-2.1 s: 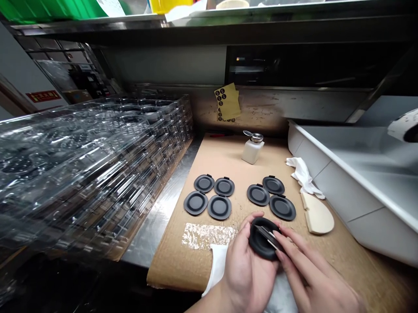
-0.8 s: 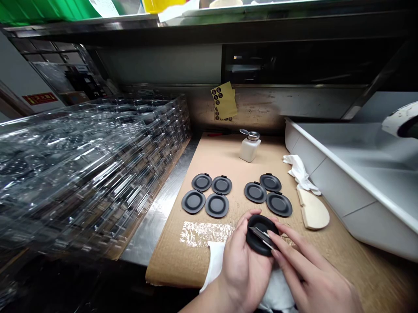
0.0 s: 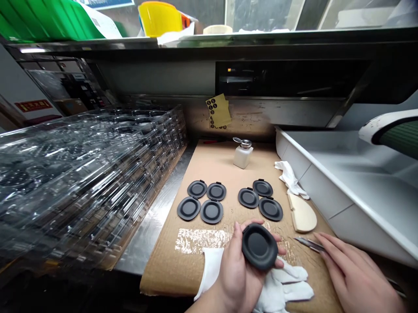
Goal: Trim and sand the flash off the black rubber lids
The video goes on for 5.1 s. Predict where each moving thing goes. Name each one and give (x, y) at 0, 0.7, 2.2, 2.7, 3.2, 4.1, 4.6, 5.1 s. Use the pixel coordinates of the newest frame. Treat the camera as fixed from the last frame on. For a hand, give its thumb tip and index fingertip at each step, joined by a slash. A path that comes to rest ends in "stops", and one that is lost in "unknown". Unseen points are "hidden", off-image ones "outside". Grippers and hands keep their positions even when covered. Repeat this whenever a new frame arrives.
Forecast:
black rubber lid: (259, 246) (273, 272) (258, 211) stops
black rubber lid: hidden hidden hidden hidden (332, 216) (258, 245) (257, 245) (260, 241)
metal utility knife: (317, 247) (351, 266) stops
cream half-round sanding pad: (302, 213) (302, 213) (302, 213) (302, 213) (302, 213) (303, 214) (313, 274) (300, 281)
left hand: (238, 224)/(260, 224) (257, 232)/(288, 258) unknown
right hand: (322, 260)/(316, 238) (278, 243)/(274, 251) unknown

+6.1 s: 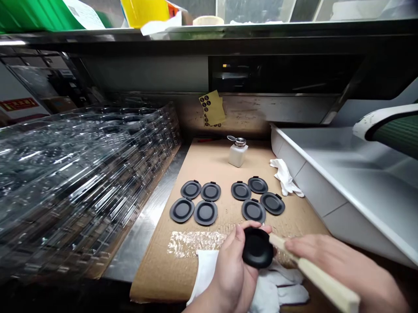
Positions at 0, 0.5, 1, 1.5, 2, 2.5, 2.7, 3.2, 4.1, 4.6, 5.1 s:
cream half-round sanding pad: (317, 275) (300, 276) (311, 299) (301, 305) (271, 271) (280, 267) (273, 256) (273, 257) (279, 283) (286, 277) (291, 302)
left hand: (241, 227)/(257, 226) (245, 228)/(262, 228) (242, 225)/(260, 227) (243, 228)/(262, 227) (229, 223)/(262, 230) (232, 225)/(260, 230) (235, 223)/(260, 226) (232, 225)/(259, 228) (231, 223)/(261, 231) (236, 225)/(267, 235) (241, 226)/(265, 230)
right hand: (311, 279)/(290, 245) (288, 286)/(277, 250) (308, 310)/(285, 276) outside/(274, 283) (268, 269)/(254, 249) (277, 266)/(265, 242) (271, 262)/(263, 239) (273, 261)/(266, 239) (266, 278)/(254, 269) (272, 274)/(262, 264) (295, 299)/(275, 273)

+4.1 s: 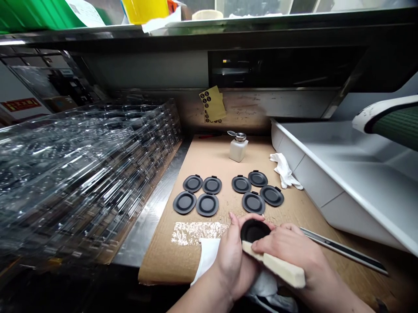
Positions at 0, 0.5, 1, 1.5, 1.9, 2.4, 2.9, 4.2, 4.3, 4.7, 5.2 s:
black rubber lid: (255, 236) (257, 236) (259, 235) (258, 234) (260, 238) (261, 238) (257, 237) (249, 233) (248, 232) (244, 230) (258, 232)
metal utility knife: (338, 248) (338, 248) (338, 248) (338, 248) (338, 248) (338, 248) (338, 248) hidden hidden (259, 235) (322, 238)
cream half-round sanding pad: (276, 264) (282, 259) (286, 281) (291, 278) (310, 235) (300, 248) (330, 232) (306, 211) stops
left hand: (231, 212)/(260, 219) (236, 214)/(265, 222) (240, 214)/(263, 217) (241, 214)/(261, 217) (240, 214)/(260, 216) (246, 217)/(263, 218) (234, 214)/(258, 217) (230, 215)/(246, 208) (233, 215)/(249, 209) (228, 214)/(242, 210) (269, 245)/(262, 214)
right hand: (264, 260)/(253, 253) (269, 257)/(260, 248) (290, 278)/(273, 256) (287, 273)/(271, 250) (303, 234)/(291, 218) (290, 242)/(273, 229) (314, 237)/(308, 219) unknown

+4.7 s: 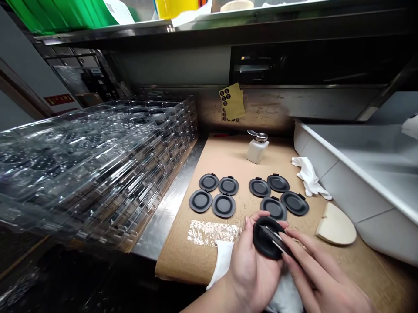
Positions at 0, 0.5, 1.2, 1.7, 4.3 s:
black rubber lid: (269, 237) (282, 245) (282, 251) (280, 249) (220, 168)
metal utility knife: (282, 244) (363, 258) (345, 273) (351, 268) (370, 268)
left hand: (248, 217)/(265, 215) (300, 258)/(289, 222) (321, 274)/(308, 233) (322, 271)/(306, 231) (274, 225)/(277, 229)
right hand: (285, 263)/(280, 235) (387, 287)/(361, 249) (380, 306)/(346, 266) (382, 296)/(350, 258) unknown

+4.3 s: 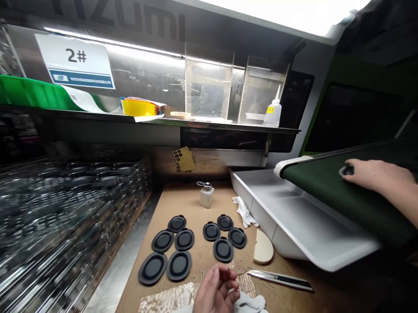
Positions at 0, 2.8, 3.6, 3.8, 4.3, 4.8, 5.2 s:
black rubber lid: (347, 171) (227, 282) stops
cream half-round sanding pad: (263, 248) outside (276, 287) (277, 288) (274, 293) (270, 283) (271, 296)
left hand: (221, 267)/(225, 270) (212, 265)/(227, 261) stops
right hand: (323, 166)/(325, 161) outside (290, 275)/(268, 276) (292, 274)/(268, 278) (275, 289)/(260, 277) (280, 285)/(260, 278) (275, 289)/(264, 284)

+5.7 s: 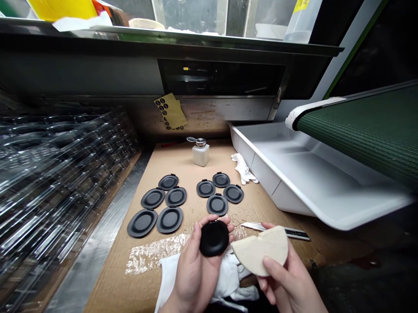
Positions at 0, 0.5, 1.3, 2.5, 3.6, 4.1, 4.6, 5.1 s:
cream half-round sanding pad: (263, 251) (258, 247) (274, 250) (356, 287) (246, 264) (244, 252) (249, 262) (254, 272)
right hand: (265, 255)/(264, 226) (280, 237)/(259, 228) (355, 301)/(270, 227) (375, 311)/outside (239, 267)/(225, 242) (237, 261)/(224, 236) unknown

